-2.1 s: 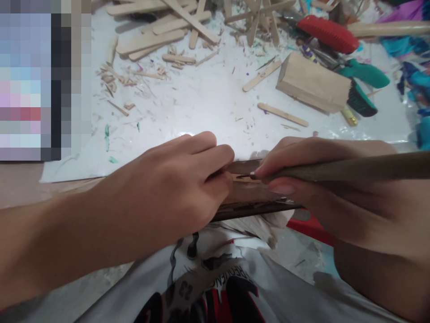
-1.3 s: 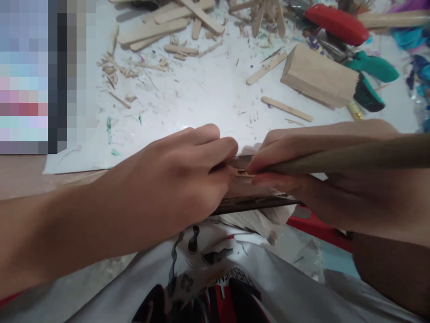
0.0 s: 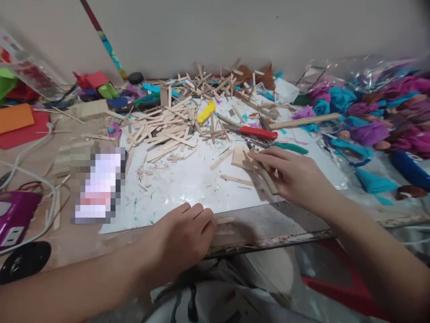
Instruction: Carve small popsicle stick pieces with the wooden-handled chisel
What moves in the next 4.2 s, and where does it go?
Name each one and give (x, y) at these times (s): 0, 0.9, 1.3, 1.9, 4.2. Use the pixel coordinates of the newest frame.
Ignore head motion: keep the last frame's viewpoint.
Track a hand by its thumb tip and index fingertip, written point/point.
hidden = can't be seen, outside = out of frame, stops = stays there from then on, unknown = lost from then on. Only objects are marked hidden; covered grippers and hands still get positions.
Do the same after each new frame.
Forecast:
wooden-handled chisel: (265, 176) (228, 198) stops
popsicle stick: (224, 221) (199, 138) (208, 144) (203, 156) (203, 135)
popsicle stick: (236, 180) (236, 140) (221, 157) (215, 162) (225, 163)
left hand: (196, 229)/(205, 231) (214, 149)/(210, 148) (212, 156)/(207, 157) (207, 171)/(200, 162) (198, 153)/(198, 176)
right hand: (260, 168)/(246, 158) (241, 140)/(224, 133) (225, 163)/(219, 159) (215, 167)/(216, 178) (236, 175)/(225, 178)

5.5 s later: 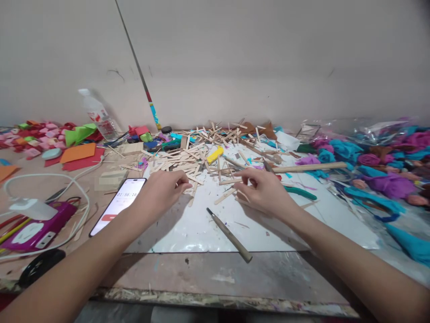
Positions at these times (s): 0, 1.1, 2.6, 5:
wooden-handled chisel: (230, 235) (230, 235) (275, 306) hidden
popsicle stick: (225, 196) (211, 283) (229, 269) (237, 265)
left hand: (190, 187)/(185, 182) (196, 278)/(193, 285) (214, 307)/(220, 288) (214, 301)/(221, 286)
right hand: (231, 185)/(231, 176) (221, 245)/(221, 225) (245, 296)/(233, 269) unknown

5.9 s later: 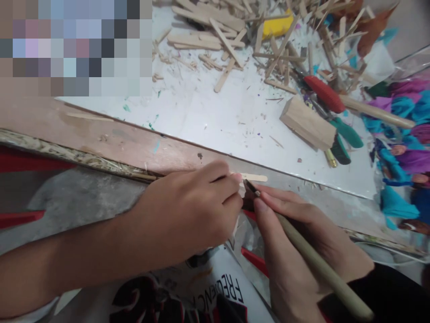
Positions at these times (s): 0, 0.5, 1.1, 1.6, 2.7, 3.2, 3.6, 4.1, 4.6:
wooden-handled chisel: (309, 252) (309, 242) (303, 255) (314, 247) (292, 248) (292, 262) (348, 228) (323, 200) hidden
popsicle stick: (251, 177) (252, 176) (253, 178) (253, 178) (250, 178) (251, 179) (250, 191) (248, 196) (242, 191)
left hand: (230, 199)/(236, 193) (239, 203)/(239, 192) (232, 200)/(235, 196) (238, 203)/(239, 194) (236, 198)/(238, 192) (227, 200)/(233, 197) (233, 204)/(232, 201) (230, 208)/(232, 209) (230, 203)/(220, 214)
right hand: (272, 205)/(257, 203) (265, 199)/(258, 194) (278, 204)/(257, 205) (265, 202)/(256, 193) (266, 203)/(253, 199) (252, 206)/(248, 200) (276, 201)/(288, 190) (256, 191)/(259, 190) unknown

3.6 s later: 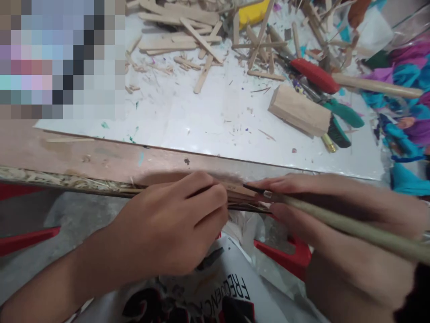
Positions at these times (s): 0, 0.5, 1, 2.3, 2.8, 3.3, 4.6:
wooden-handled chisel: (339, 223) (314, 194) hidden (306, 200) (301, 202) (309, 197) hidden
popsicle stick: (241, 191) (239, 197) (233, 192) hidden hidden (239, 194) (233, 185)
left hand: (224, 207)/(225, 202) (220, 212)/(225, 211) (219, 206)/(214, 217) unknown
right hand: (267, 199)/(275, 188) (247, 190)/(249, 189) unknown

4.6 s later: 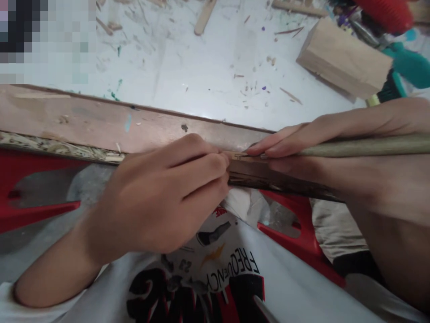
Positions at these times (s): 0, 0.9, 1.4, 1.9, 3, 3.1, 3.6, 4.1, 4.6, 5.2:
wooden-handled chisel: hidden (355, 148) (335, 146) (342, 151) (361, 198) (363, 202) (331, 206) (325, 209) (324, 211) (318, 222)
left hand: (220, 182)/(220, 184) (220, 180)/(220, 183) (224, 179)/(219, 186) (220, 182)/(223, 181) (223, 193)/(233, 178) (222, 194)/(233, 176) (221, 194)/(239, 175) (224, 193)/(234, 189) (217, 191)/(234, 192) (227, 179)/(236, 175)

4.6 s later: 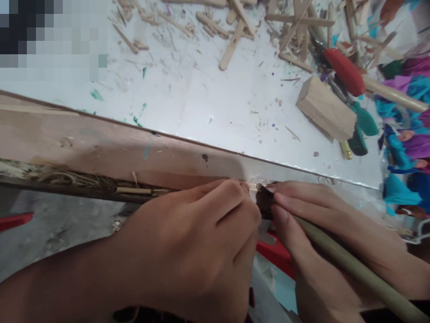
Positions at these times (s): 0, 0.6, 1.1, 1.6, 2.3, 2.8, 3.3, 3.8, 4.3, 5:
wooden-handled chisel: (341, 256) (338, 267) (351, 285) (385, 282) (349, 271) (346, 279) (402, 266) outside (426, 203) (327, 170)
popsicle stick: (251, 188) (254, 190) (254, 193) (257, 191) (246, 189) (250, 190) (255, 189) (271, 194) (270, 188) (248, 182)
left hand: (244, 233)/(246, 222) (252, 218)/(249, 206) (242, 216)/(250, 202) (249, 223)/(247, 206) (246, 232)/(244, 224) (247, 218)/(244, 215) (241, 218)/(242, 211) (246, 222)/(253, 204) (248, 193)/(250, 199) (249, 197)/(247, 168)
right hand: (281, 213)/(269, 206) (278, 212)/(271, 214) (277, 213)/(268, 213) (299, 213)/(288, 214) (257, 229)/(261, 208) (279, 214)/(262, 217) (287, 203)/(298, 203) (314, 189)/(335, 183) (341, 175)/(324, 192) (298, 160)/(284, 133)

